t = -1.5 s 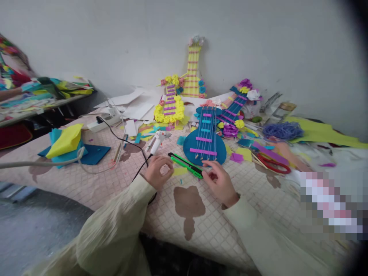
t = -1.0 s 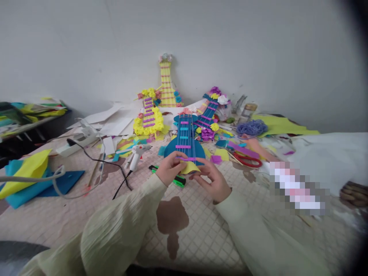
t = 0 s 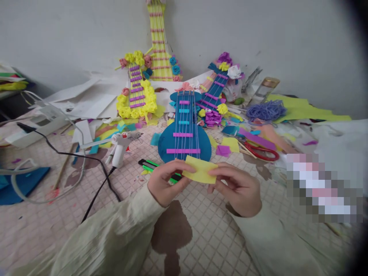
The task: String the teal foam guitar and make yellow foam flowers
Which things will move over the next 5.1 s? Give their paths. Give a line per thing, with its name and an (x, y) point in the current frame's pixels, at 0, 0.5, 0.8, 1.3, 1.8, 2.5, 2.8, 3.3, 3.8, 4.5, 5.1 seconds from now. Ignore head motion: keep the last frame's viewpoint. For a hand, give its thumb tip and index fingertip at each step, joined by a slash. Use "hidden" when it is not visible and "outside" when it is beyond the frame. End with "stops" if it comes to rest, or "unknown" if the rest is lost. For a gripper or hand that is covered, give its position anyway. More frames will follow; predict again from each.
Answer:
small yellow foam piece: (200, 170) (201, 176) (198, 176) (198, 176) (194, 176) (193, 179) (193, 179) (194, 180) stops
left hand: (191, 178)/(196, 174) (193, 179)/(198, 176) (198, 187)/(200, 171) (195, 184)/(198, 180) (198, 187)/(188, 166) (201, 187)/(198, 175) (200, 184)/(200, 180) (199, 182)/(198, 179) (199, 182)/(197, 181) stops
right hand: (213, 180)/(210, 175) (208, 187)/(207, 179) (210, 185)/(208, 181) (208, 186)/(207, 180) (206, 181)/(208, 177) (203, 181)/(206, 171) (203, 180)/(206, 172) (203, 178)/(206, 172) (204, 177)/(206, 171) (200, 184)/(201, 173) (198, 185)/(200, 169)

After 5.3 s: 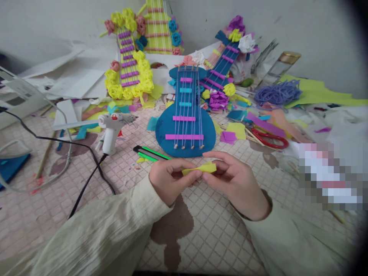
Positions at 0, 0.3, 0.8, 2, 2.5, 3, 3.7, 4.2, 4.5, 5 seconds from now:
small yellow foam piece: (200, 168) (199, 166) (198, 165) (198, 166) (199, 168) (205, 164) (207, 168) (208, 168) stops
left hand: (202, 173)/(201, 173) (201, 171)/(200, 170) (199, 169)/(197, 169) (206, 174)/(199, 172) (204, 177)/(200, 179) (204, 173)/(199, 172) (206, 177)/(200, 182) (204, 176)/(199, 182) (203, 175)/(198, 181) (202, 173)/(198, 179)
right hand: (203, 176)/(204, 156) (206, 171)/(207, 154) (208, 167)/(209, 155) (207, 168)/(208, 156) (205, 170)/(205, 158) (209, 167)/(210, 155) (206, 169)/(208, 157) (208, 169)/(209, 157) (206, 169)/(207, 155) (205, 172)/(207, 157)

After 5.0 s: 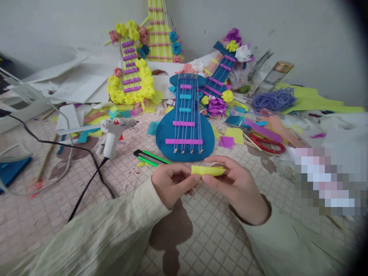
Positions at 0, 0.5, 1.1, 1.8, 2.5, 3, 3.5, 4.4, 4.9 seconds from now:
small yellow foam piece: (208, 170) (205, 168) (202, 164) (216, 199) (219, 233) (216, 244) (219, 244) (221, 246) (214, 191)
left hand: (201, 177)/(197, 184) (200, 176)/(196, 181) (197, 171)/(193, 178) (204, 198)/(214, 199) (211, 216)/(253, 222) (207, 210)/(229, 186) (223, 235)/(248, 234) (214, 235)/(213, 244) (208, 189)/(199, 190)
right hand: (204, 176)/(206, 161) (206, 172)/(207, 158) (213, 165)/(214, 154) (220, 165)/(215, 170) (218, 162)/(208, 171) (199, 195)/(197, 206) (200, 182)/(203, 195) (275, 134)/(275, 138) unknown

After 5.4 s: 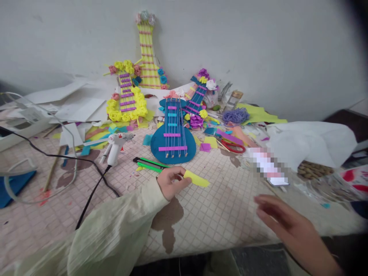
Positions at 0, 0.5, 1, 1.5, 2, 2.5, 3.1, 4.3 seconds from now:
small yellow foam piece: (196, 179) (194, 179) (193, 178) (195, 183) (189, 178) (193, 180) (191, 181) (191, 171)
left hand: (193, 180)/(189, 182) (195, 181)/(193, 184) (191, 171)/(189, 176) (194, 177)/(191, 179) (194, 178)/(191, 179) (191, 172)/(191, 177) (191, 174)/(190, 178) (192, 175)/(189, 176)

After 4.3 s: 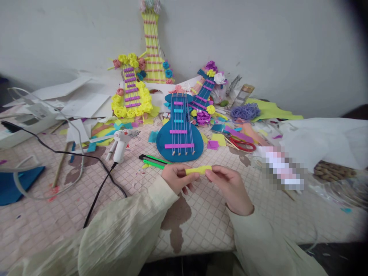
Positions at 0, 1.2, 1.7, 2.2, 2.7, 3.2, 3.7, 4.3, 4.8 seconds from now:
small yellow foam piece: (199, 170) (191, 166) (192, 168) (191, 168) (190, 166) (175, 153) (172, 149) (193, 155) (194, 126)
red-handled scissors: (238, 143) (238, 143) (236, 141) (258, 119) (297, 114) (247, 152) (230, 153) (216, 155) (214, 161)
purple foam strip: (240, 136) (240, 136) (240, 136) (250, 112) (235, 161) (227, 164) stops
left hand: (201, 174)/(198, 176) (201, 169)/(194, 174) (202, 169)/(196, 175) (201, 169)/(196, 174) (199, 168)/(195, 175) (184, 154)/(182, 158) (180, 149)/(178, 148) (208, 157)/(202, 155) (209, 123)/(201, 123)
right hand: (206, 171)/(205, 174) (248, 142)/(245, 140) (233, 140)/(235, 139) (259, 122)/(256, 120) (291, 112)/(287, 117) (250, 157)/(238, 155) unknown

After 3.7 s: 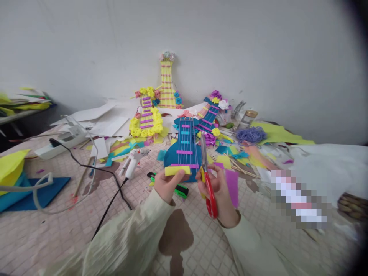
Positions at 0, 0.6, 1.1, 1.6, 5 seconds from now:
small yellow foam piece: (178, 170) (197, 177) (197, 152) (194, 155) (195, 159)
red-handled scissors: (229, 178) (217, 178) (215, 184) (213, 189) hidden
left hand: (185, 171)/(183, 169) (210, 180)/(205, 177) (210, 150)/(204, 149) (204, 155)/(201, 154) (205, 157)/(202, 157)

